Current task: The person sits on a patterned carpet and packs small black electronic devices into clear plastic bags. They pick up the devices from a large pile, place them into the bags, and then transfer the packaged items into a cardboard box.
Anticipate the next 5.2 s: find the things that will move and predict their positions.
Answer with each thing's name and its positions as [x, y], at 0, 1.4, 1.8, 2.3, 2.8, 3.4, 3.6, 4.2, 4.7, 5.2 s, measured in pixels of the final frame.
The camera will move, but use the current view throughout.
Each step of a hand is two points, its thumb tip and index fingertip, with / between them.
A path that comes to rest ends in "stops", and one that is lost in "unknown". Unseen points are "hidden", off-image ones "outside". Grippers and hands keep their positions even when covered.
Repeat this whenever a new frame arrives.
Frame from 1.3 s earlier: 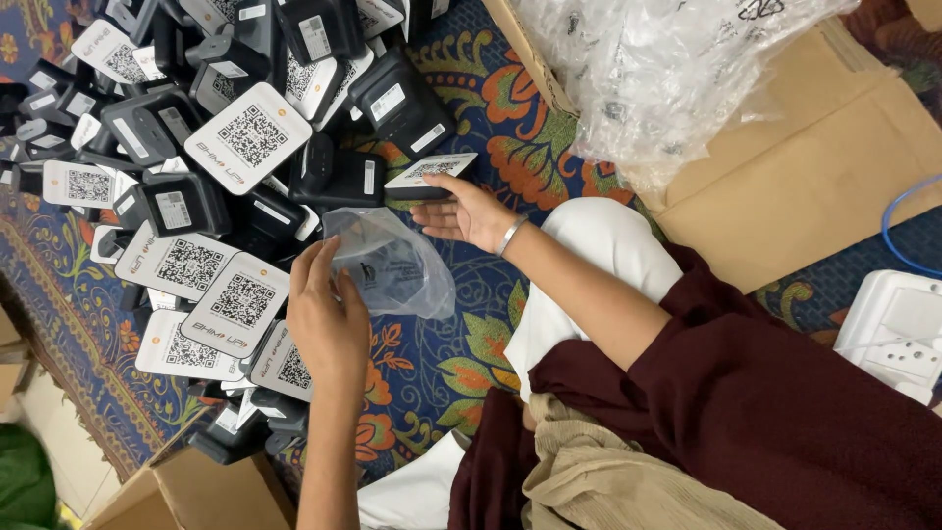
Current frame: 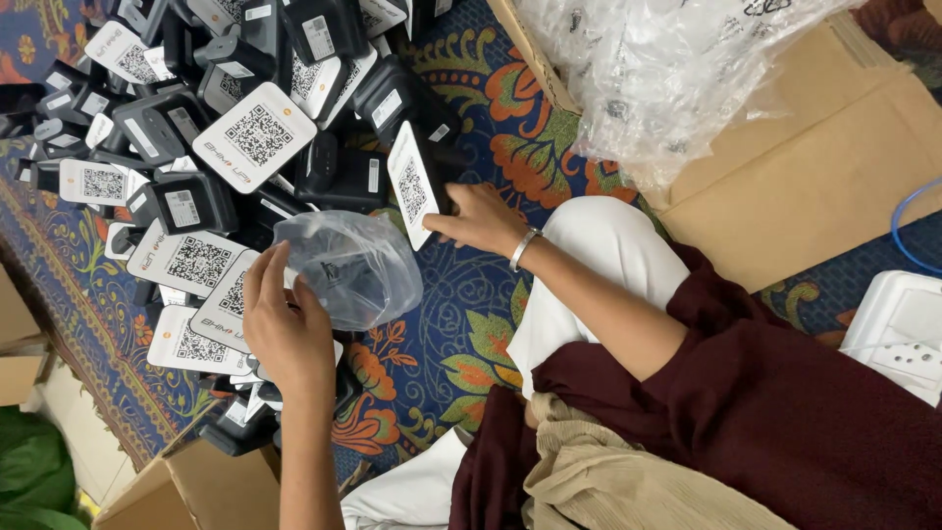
black device with white QR code panel: [418, 184] [431, 165] [405, 235] [412, 255] [412, 272] [443, 291] [440, 292] [440, 292] [443, 275] [445, 279]
clear plastic bag: [350, 268] [393, 257] [420, 288] [393, 265] [445, 235] [420, 269] [426, 269] [421, 231] [423, 267] [438, 272]
left hand: [296, 280]/[285, 244] [361, 266]/[334, 213] [329, 283]/[316, 224] [402, 274]/[377, 226] [445, 256]/[419, 205] [384, 280]/[353, 241] [361, 301]/[389, 236] [331, 244]/[312, 211] [376, 265]/[388, 267] [399, 255]/[385, 237]
right hand: [427, 220]/[432, 211] [485, 117]/[450, 126] [431, 169]/[418, 194] [414, 231]/[421, 236] [437, 265]/[436, 258] [439, 306]/[418, 273] [454, 277]/[439, 279] [432, 166]/[430, 136] [422, 257]/[410, 245] [422, 247]/[428, 221]

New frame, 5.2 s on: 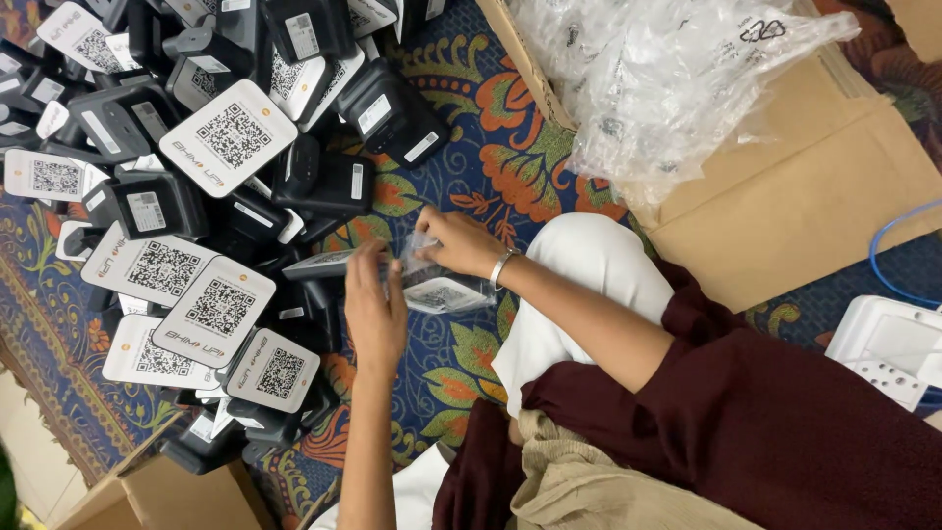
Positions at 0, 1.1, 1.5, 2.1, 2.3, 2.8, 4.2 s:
black device with white QR code panel: [442, 289] [336, 475] outside outside outside hidden hidden
clear plastic bag: [433, 281] [336, 456] outside outside outside hidden hidden
left hand: [395, 262]/[381, 243] [304, 496]/[305, 468] outside outside outside [301, 409]/[262, 384] [410, 376]/[413, 351]
right hand: [416, 254]/[423, 228] [373, 464]/[373, 387] outside outside outside [331, 383]/[324, 357] [468, 314]/[465, 289]

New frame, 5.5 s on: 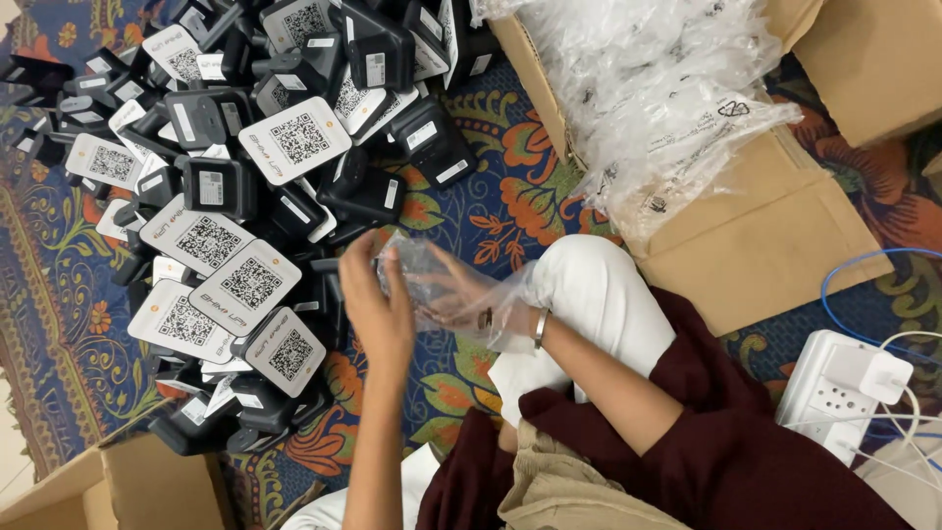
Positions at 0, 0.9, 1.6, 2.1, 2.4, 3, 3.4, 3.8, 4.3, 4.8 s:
black device with white QR code panel: [433, 143] [433, 143] [433, 143] [433, 143] [433, 143] [451, 200] [465, 215] [476, 202] [487, 233] [475, 228]
clear plastic bag: [449, 291] [455, 262] [395, 278] [408, 268] [417, 275] [413, 278] [412, 282] [411, 281] [466, 283] [407, 247]
left hand: [389, 250]/[371, 234] [329, 256]/[350, 266] [336, 256]/[314, 275] [440, 270]/[432, 255] [418, 285]/[426, 276] [421, 301]/[428, 283] [403, 315]/[408, 291] [393, 308]/[390, 266] [417, 265]/[421, 226] [429, 268]/[417, 209]
right hand: [438, 324]/[433, 234] [471, 312]/[455, 219] [453, 322]/[449, 226] [461, 285]/[448, 251] [485, 168]/[477, 161] [472, 173]/[478, 178] [472, 207]/[494, 161] [513, 189]/[505, 191] [531, 191]/[514, 196] [508, 201]/[494, 203]

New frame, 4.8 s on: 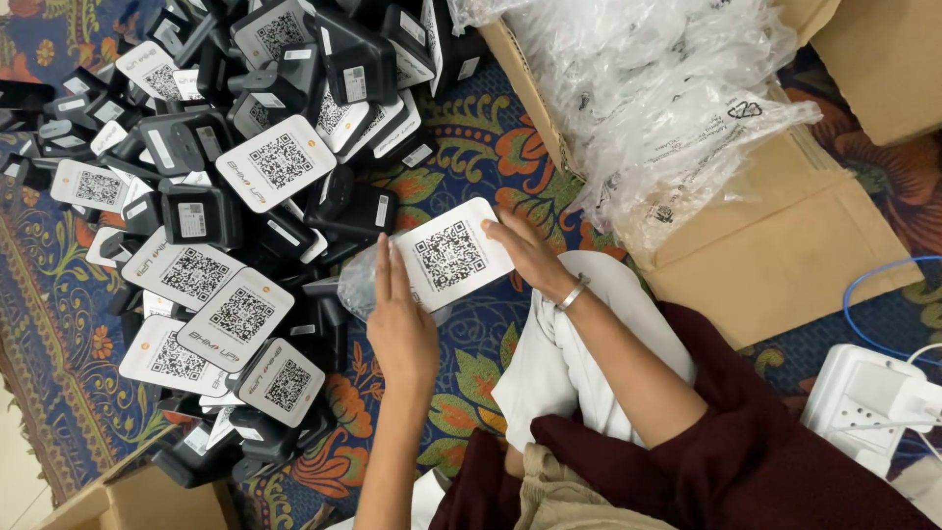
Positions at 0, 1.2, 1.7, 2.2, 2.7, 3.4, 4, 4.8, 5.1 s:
black device with white QR code panel: [453, 253] [446, 294] [440, 293] [437, 302] [444, 302] [450, 330] [351, 463] outside outside
clear plastic bag: [380, 283] [434, 279] [432, 274] [428, 286] [441, 288] [454, 333] [347, 454] outside outside
left hand: [405, 303]/[388, 241] [390, 282]/[379, 256] [346, 289]/[318, 239] [405, 265]/[409, 259] [448, 286]/[431, 259] [422, 318]/[414, 318] [313, 477]/[311, 449] outside outside
right hand: [487, 223]/[473, 225] [456, 294]/[461, 275] [490, 222]/[489, 186] [437, 297]/[430, 279] [443, 268]/[442, 238] [472, 271]/[486, 257] [385, 472]/[370, 401] outside [280, 521]/[280, 521]

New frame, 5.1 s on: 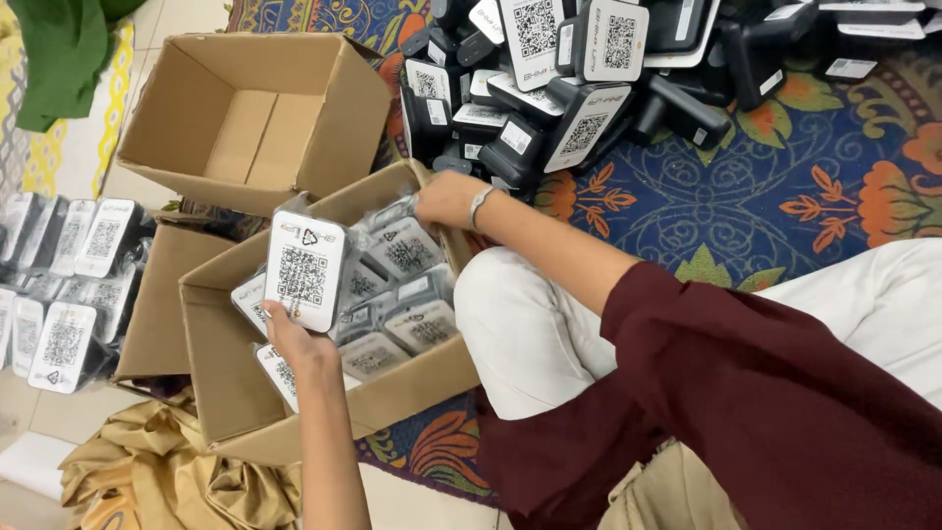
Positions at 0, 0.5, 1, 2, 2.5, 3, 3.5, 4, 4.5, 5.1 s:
black device with white QR code panel: [305, 269] [337, 249] [320, 240] [336, 294] [339, 300] [347, 280] [372, 285] hidden hidden hidden
clear plastic bag: [309, 265] [340, 245] [323, 236] [331, 291] [335, 297] [342, 277] [368, 283] hidden hidden hidden
clear plastic bag: hidden hidden hidden hidden hidden hidden hidden hidden outside [901, 127]
cardboard box of bagged devices: [333, 317] [325, 319] [382, 300] [393, 194] stops
left hand: [264, 302]/[277, 284] [300, 277]/[312, 264] [296, 281]/[305, 262] [349, 309]/[341, 292] [348, 318]/[341, 304] [367, 300]/[329, 303] [483, 167]/[437, 136] outside outside [869, 95]/[892, 70]
right hand: [441, 226]/[439, 226] [471, 279]/[462, 280] [480, 185]/[482, 185] [413, 251]/[402, 244] [413, 258]/[374, 242] [425, 249]/[385, 224] [562, 141]/[553, 109] outside outside [925, 154]/[927, 147]

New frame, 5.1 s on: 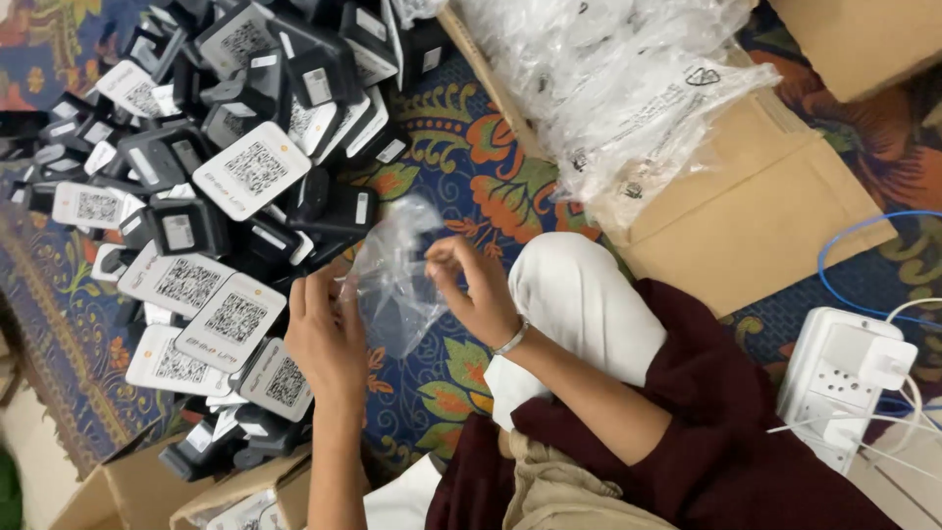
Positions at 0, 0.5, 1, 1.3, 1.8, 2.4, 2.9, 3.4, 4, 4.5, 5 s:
black device with white QR code panel: [333, 205] [333, 205] [333, 205] [333, 205] [333, 205] [333, 205] [336, 206] [349, 216] [418, 241] [421, 227] [436, 271]
clear plastic bag: [395, 274] [384, 327] [415, 349] [418, 354] [363, 334] [381, 334] [362, 324] [366, 327] [367, 339] [372, 340] [384, 329]
left hand: [351, 285]/[341, 270] [441, 350]/[434, 330] [332, 329]/[308, 317] [340, 313]/[350, 320] [293, 324]/[284, 332] [409, 342]/[394, 313] [368, 343]/[375, 328] [366, 338]/[356, 315] [359, 354]/[345, 331] [365, 364]/[351, 332] [399, 351]/[375, 315]
right hand: [430, 266]/[430, 257] [407, 344]/[388, 318] [411, 382]/[387, 305] [404, 392]/[376, 373] [420, 362]/[402, 272] [426, 342]/[397, 306] [369, 252]/[374, 190] [383, 255]/[385, 192] [438, 244]/[444, 242] [476, 215]/[466, 210] [479, 215]/[459, 224]

